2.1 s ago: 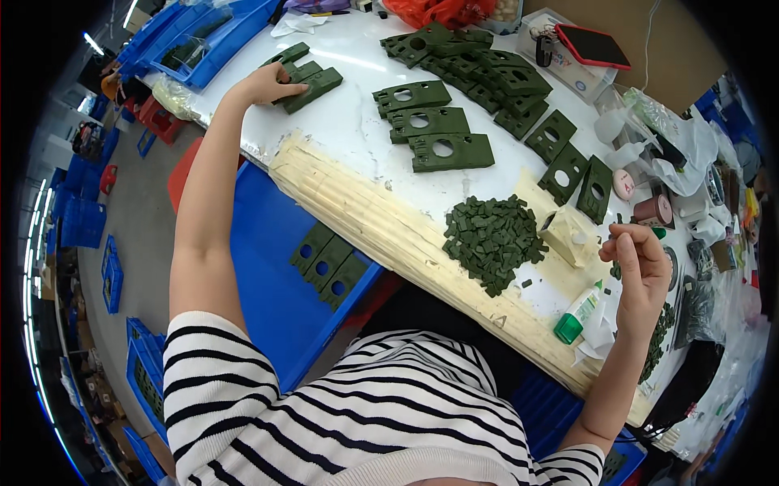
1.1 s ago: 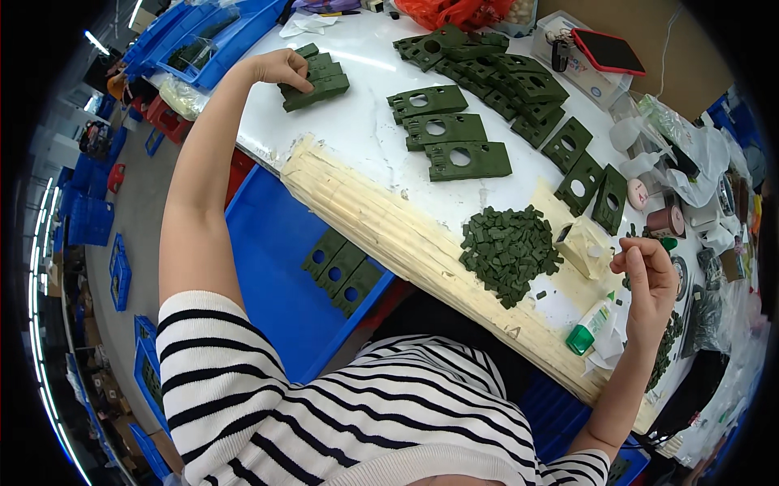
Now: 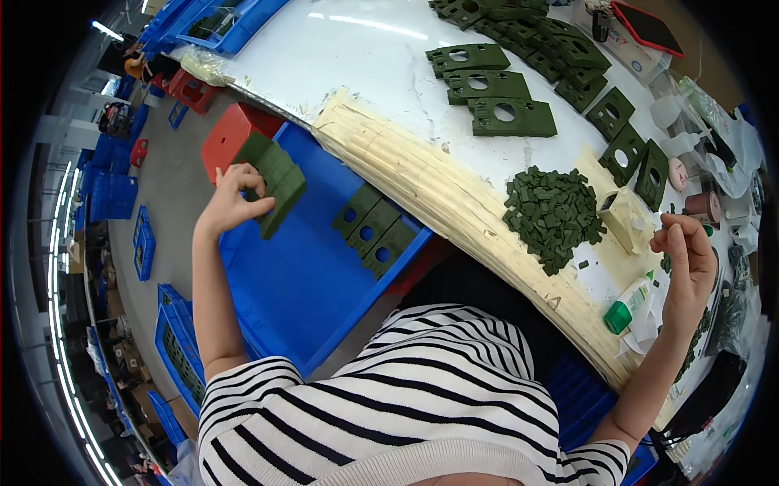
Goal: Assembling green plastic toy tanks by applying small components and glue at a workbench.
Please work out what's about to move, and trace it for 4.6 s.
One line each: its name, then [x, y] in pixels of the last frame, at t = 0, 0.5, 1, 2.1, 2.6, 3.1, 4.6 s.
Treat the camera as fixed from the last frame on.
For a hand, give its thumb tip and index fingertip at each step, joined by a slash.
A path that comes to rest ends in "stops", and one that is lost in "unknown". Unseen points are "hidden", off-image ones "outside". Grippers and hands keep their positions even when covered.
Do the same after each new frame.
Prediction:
bunch of green tank hulls: [270, 180] [312, 179] [318, 181] [313, 176] [318, 172] [327, 177] [318, 181]
left hand: [269, 204]/[253, 201] [322, 204]/[302, 196] [314, 187]/[302, 183] [288, 164]/[283, 157] [292, 160]/[281, 155] [310, 138]/[303, 125] [283, 178]/[270, 172]
right hand: [673, 229]/[664, 219] [673, 228]/[662, 218] [668, 227]/[657, 218] [611, 298]/[605, 285] [605, 292]/[597, 283] [606, 293]/[598, 284] [587, 339]/[586, 326]

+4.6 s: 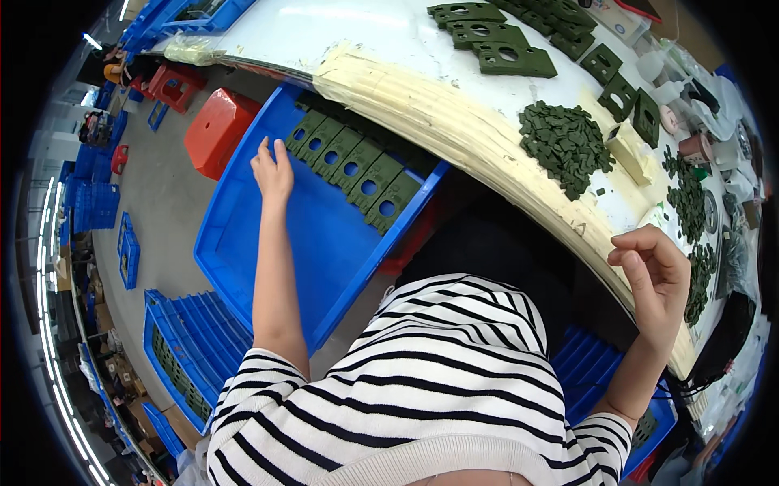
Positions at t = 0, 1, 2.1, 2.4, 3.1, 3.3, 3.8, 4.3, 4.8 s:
green plastic tank hull: [515, 60] [526, 61] [674, 80] [656, 101] [670, 133] [682, 133] [672, 129] [668, 140] [664, 156]
small green hatch piece: hidden hidden hidden [697, 161] hidden hidden hidden [706, 175] [700, 168]
left hand: [278, 142]/[264, 139] [511, 69]/[509, 48] [674, 99]/[673, 47] [657, 114]/[672, 67] [665, 135]/[705, 112] unknown
right hand: [624, 254]/[619, 244] [690, 219]/[691, 215] [690, 200]/[695, 202] [695, 168]/[702, 152] [695, 178]/[702, 166] [714, 187]/[713, 170] [702, 174]/[704, 161] [709, 179]/[706, 168] [703, 178]/[698, 170]

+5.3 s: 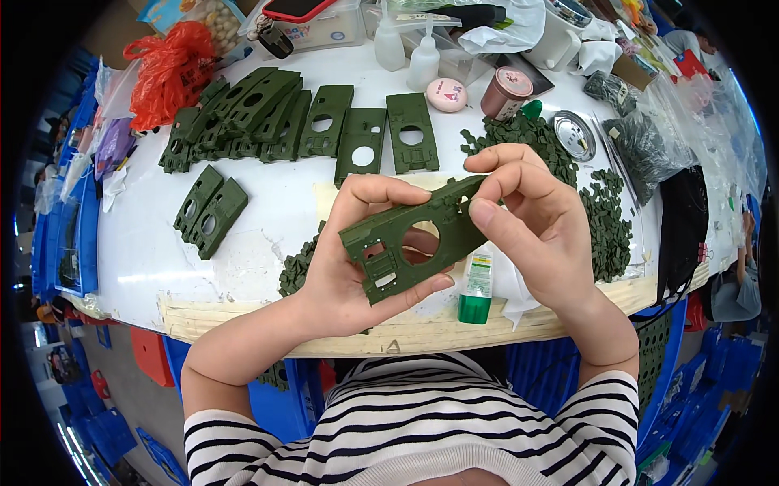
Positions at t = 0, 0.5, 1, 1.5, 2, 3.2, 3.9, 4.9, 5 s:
green plastic tank hull: [420, 238] [422, 241] [421, 240] [421, 242] [420, 243] [347, 160] [413, 171] [440, 256] [441, 257]
small green rectangular cover: [391, 297] [391, 297] [391, 297] [391, 297] [391, 297] [391, 297] hidden [488, 195] [492, 190]
left hand: [440, 282]/[418, 196] [442, 285]/[421, 197] [441, 285]/[423, 200] [440, 289]/[423, 204] [440, 289]/[425, 200] [366, 179]/[336, 76] [315, 172]/[346, 130] [425, 238]/[467, 209] [426, 242]/[467, 208]
right hand: [476, 214]/[473, 207] [474, 213]/[474, 212] [472, 213]/[476, 213] [472, 216]/[479, 212] [472, 220]/[485, 215] [438, 302]/[423, 286] [414, 317]/[396, 301] [494, 203]/[500, 184] [498, 201]/[502, 186]

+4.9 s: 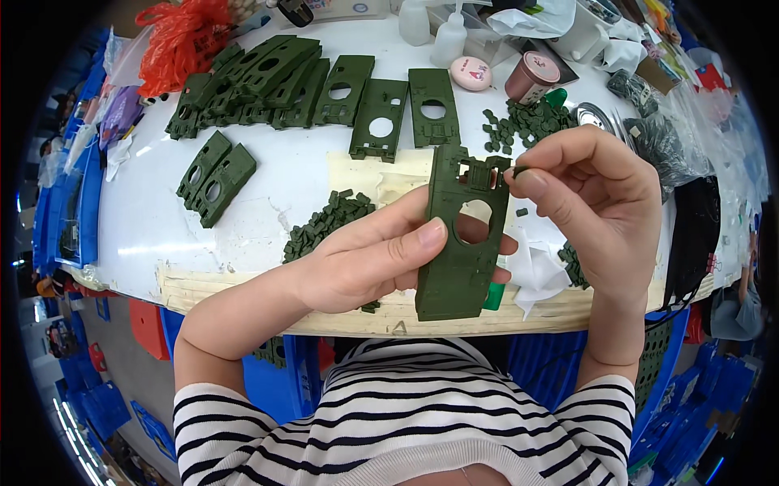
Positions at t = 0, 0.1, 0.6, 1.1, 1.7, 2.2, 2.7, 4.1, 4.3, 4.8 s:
green plastic tank hull: [463, 233] [464, 234] [463, 231] [460, 237] [456, 231] [460, 236] [467, 250] [406, 192] [405, 192] [405, 202]
small green rectangular cover: [520, 171] [524, 167] [488, 180] [467, 199] hidden hidden hidden hidden hidden hidden
left hand: [453, 209]/[490, 187] [454, 214]/[491, 187] [456, 248]/[483, 187] [461, 263]/[479, 184] [464, 264]/[469, 165] [461, 267]/[478, 183] [460, 258]/[497, 217] [437, 252]/[443, 145] [437, 252]/[445, 146] [429, 268]/[448, 165]
right hand: [524, 181]/[532, 162] [529, 180]/[534, 164] [499, 197]/[496, 185] [478, 212]/[485, 205] [478, 211]/[485, 204] [481, 212]/[497, 208] [500, 202]/[515, 164] [612, 221]/[620, 219] [596, 210]/[604, 209] [592, 214]/[599, 212]

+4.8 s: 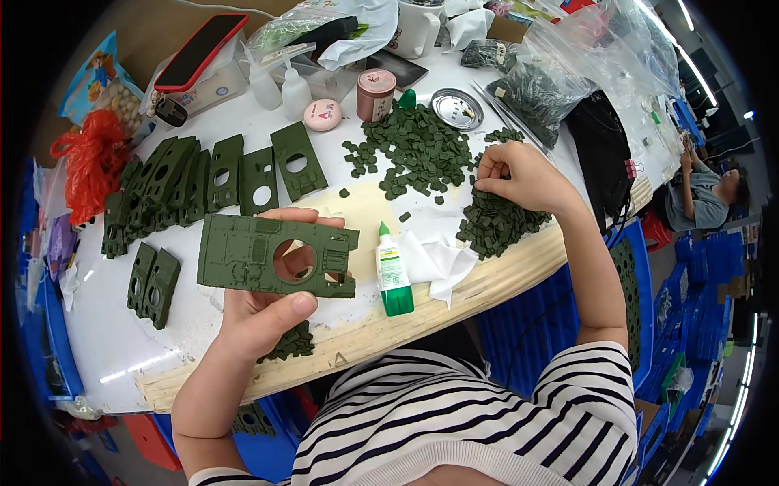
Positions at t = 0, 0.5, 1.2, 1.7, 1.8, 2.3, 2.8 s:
green plastic tank hull: [279, 255] [278, 254] [273, 237] [275, 240] [274, 238] [256, 215] [258, 209]
tiny green plastic part: hidden hidden hidden hidden hidden [343, 166] [331, 217]
left hand: [312, 300]/[308, 209] [312, 300]/[311, 211] [299, 266]/[298, 187] [303, 273]/[295, 188] [301, 268]/[292, 187] [283, 243]/[255, 163] [285, 236]/[257, 165]
right hand: [483, 186]/[490, 181] [479, 182]/[483, 176] [489, 178]/[489, 172] [474, 171]/[480, 168] [478, 169]/[485, 164] [365, 159]/[356, 142] [345, 220]/[346, 209]

